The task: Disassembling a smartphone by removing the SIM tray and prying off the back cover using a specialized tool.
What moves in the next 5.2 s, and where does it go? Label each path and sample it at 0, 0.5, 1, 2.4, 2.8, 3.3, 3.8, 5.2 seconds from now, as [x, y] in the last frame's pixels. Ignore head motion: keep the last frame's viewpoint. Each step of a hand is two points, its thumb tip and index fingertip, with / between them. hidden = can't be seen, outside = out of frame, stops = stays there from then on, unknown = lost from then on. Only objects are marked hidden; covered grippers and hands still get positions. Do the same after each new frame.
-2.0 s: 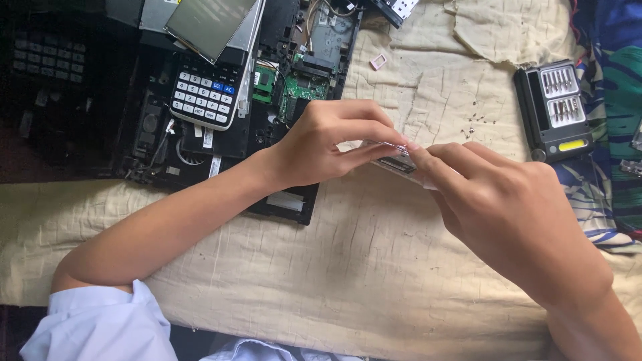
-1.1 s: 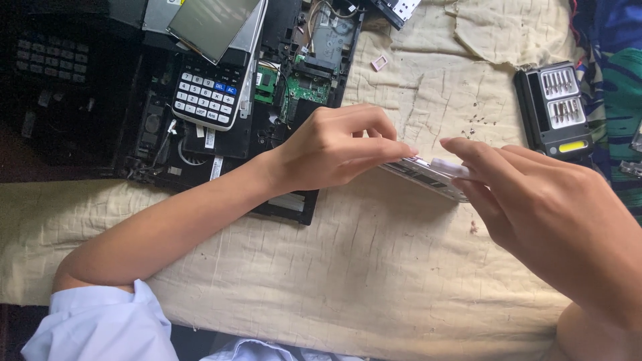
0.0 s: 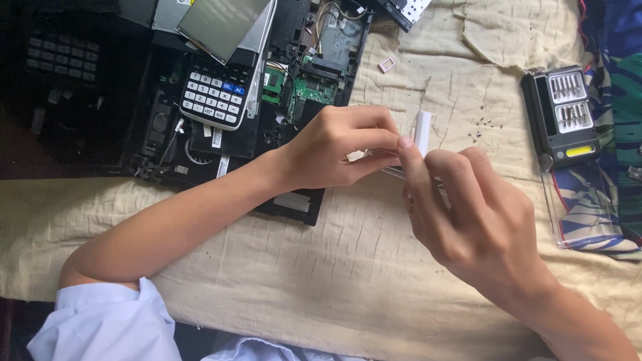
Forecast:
pink smartphone: [397, 170] [391, 169] [392, 169] [391, 169] [407, 172] [407, 173] [413, 173] [424, 179]
white precision screwdriver: [422, 140] [419, 143] [411, 153] [415, 146] [415, 145] hidden hidden [443, 141]
left hand: [395, 158]/[404, 151] [398, 163]/[396, 161] stops
right hand: [423, 167]/[402, 137] [417, 174]/[398, 150] [425, 181]/[408, 155] [417, 175]/[410, 150] [424, 180]/[424, 130] [419, 189]/[421, 135] [427, 187]/[426, 130] [450, 166]/[440, 104]

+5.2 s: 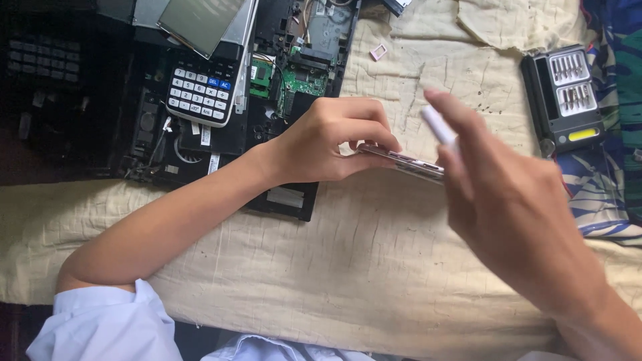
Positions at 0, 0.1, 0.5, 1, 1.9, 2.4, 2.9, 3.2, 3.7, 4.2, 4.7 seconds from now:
pink smartphone: [421, 168] [426, 171] [398, 164] [426, 175] [392, 168] [396, 172] [421, 178] [418, 177] [417, 179] [419, 179] [411, 177]
white precision screwdriver: [440, 128] [468, 99] [419, 144] [467, 98] [407, 150] [410, 153] [456, 144] [428, 152] [434, 134] [439, 128] [414, 142]
long pink SIM tray: hidden hidden hidden hidden hidden hidden [436, 166] [427, 161] [413, 152] [415, 151] hidden
left hand: [388, 161]/[393, 155] [392, 165]/[395, 157] [390, 168]/[397, 162] [389, 171]/[392, 164] [385, 174]/[388, 167] [384, 176]/[384, 169] [382, 175]/[386, 169] [386, 174]/[390, 168] stops
right hand: [448, 155]/[436, 89] [485, 149]/[439, 104] [411, 172]/[405, 156] [460, 138]/[441, 124] [417, 170]/[412, 171] [421, 182]/[416, 178] [450, 174]/[451, 172] [435, 174]/[446, 183] [425, 172]/[421, 165] [427, 158]/[405, 134] [424, 173]/[394, 163]

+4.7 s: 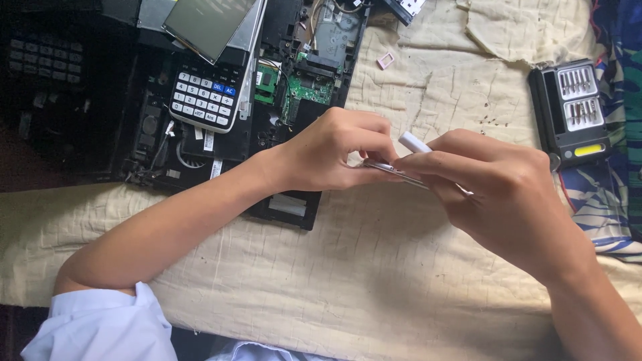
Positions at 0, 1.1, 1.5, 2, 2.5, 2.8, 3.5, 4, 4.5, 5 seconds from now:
pink smartphone: [415, 182] [388, 168] [386, 168] [429, 178] [438, 176] stops
white precision screwdriver: [419, 146] [418, 156] [423, 164] [497, 139] [603, 147] [559, 153] [456, 168] [581, 159] [460, 167] [446, 153]
long pink SIM tray: hidden hidden hidden [411, 166] [417, 157] [417, 156] [417, 154] [423, 157] [422, 159] hidden
left hand: [393, 178]/[390, 170] [390, 177]/[390, 170] [391, 176]/[395, 172] [395, 171]/[395, 166] [396, 162]/[426, 140] [398, 162]/[425, 155] [397, 157]/[421, 138] [396, 157]/[411, 151] [399, 160]/[412, 155] [397, 159]/[411, 157]
right hand: [429, 178]/[399, 167] [427, 181]/[395, 162] [432, 192]/[395, 170] [470, 186]/[459, 117] [570, 178]/[616, 104] [587, 175]/[608, 145] [495, 193]/[479, 155] outside/[641, 157] [476, 152]/[503, 153] [459, 140]/[474, 140]

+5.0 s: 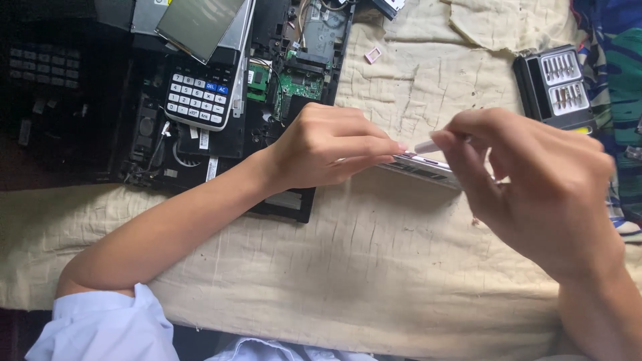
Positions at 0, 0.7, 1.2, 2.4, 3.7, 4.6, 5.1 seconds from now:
pink smartphone: [426, 168] [425, 169] [421, 170] [419, 172] [415, 168] [389, 167] [413, 171]
white precision screwdriver: [431, 146] [429, 151] [435, 151] [418, 154] [416, 159] stops
left hand: [386, 155]/[399, 152] [385, 155]/[398, 153] [387, 153]/[396, 156] [387, 157]/[387, 158] [385, 163]/[404, 113] [387, 171]/[406, 127] [385, 166]/[391, 153]
right hand: [443, 133]/[458, 133] [437, 133]/[454, 134] [449, 130]/[467, 133] [424, 143]/[440, 142] [429, 148]/[446, 157] [409, 160]/[411, 160] [425, 149]/[440, 164]

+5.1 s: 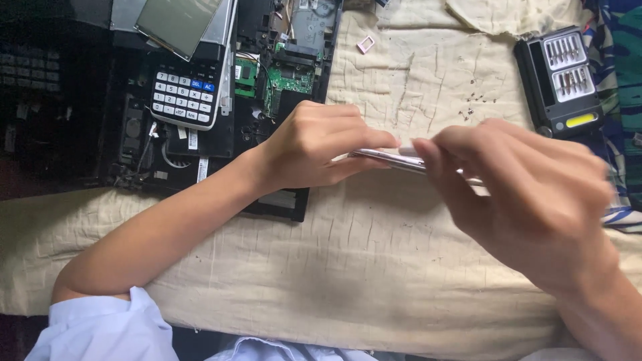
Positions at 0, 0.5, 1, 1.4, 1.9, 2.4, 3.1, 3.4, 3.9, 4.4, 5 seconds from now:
pink smartphone: [413, 163] [430, 165] [420, 157] [422, 157] [426, 157] [429, 164] [422, 190] [421, 189] [423, 186] [428, 182] [409, 116]
white precision screwdriver: [411, 151] [455, 147] [434, 186] [450, 180] [455, 173] [474, 141] [394, 92] [381, 87] [383, 82] [485, 44] [456, 116]
left hand: [384, 159]/[390, 145] [382, 151]/[390, 152] [381, 142]/[396, 144] [377, 141]/[404, 142] [384, 143]/[373, 145] [388, 163]/[382, 121] [379, 185]/[375, 174] [380, 184]/[380, 172] [374, 180]/[376, 171] [381, 174]/[381, 164] [379, 123]/[371, 120]
right hand: [424, 141]/[440, 156] [467, 134]/[486, 144] [439, 169]/[474, 184] [451, 162]/[483, 170] [456, 158]/[486, 160] [495, 150]/[506, 133] [383, 100]/[376, 83] [387, 94]/[370, 80] [395, 83]/[379, 77] [452, 52]/[465, 55] [429, 130]/[436, 113]

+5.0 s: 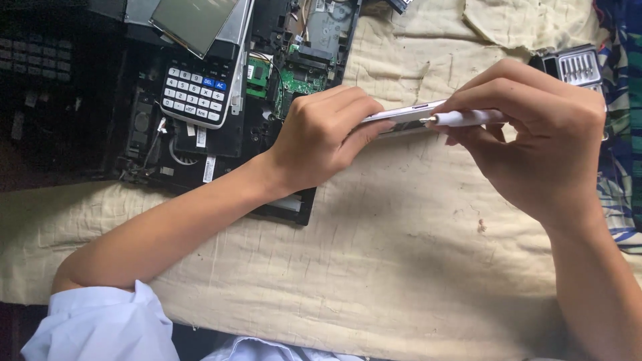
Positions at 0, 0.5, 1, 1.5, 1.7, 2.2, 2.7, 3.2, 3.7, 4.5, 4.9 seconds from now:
pink smartphone: [417, 116] [418, 128] [408, 138] [411, 137] [411, 137] stops
white precision screwdriver: [465, 118] [454, 113] [441, 140] [429, 144] [426, 144] [420, 146] stops
left hand: [387, 123]/[379, 119] [385, 128]/[380, 124] [392, 132]/[377, 135] [386, 133]/[379, 134] [383, 131]/[377, 135] [383, 133]/[378, 134] [390, 136]/[375, 138] [386, 135]/[377, 138] stops
right hand: [437, 131]/[446, 115] [449, 124]/[436, 109] [457, 136]/[436, 130] [455, 137]/[442, 134] [458, 135]/[445, 137] [450, 134]/[440, 141] [458, 136]/[441, 142] [450, 134]/[439, 141] [449, 131]/[438, 138] [444, 132]/[435, 135] [452, 134]/[437, 139]

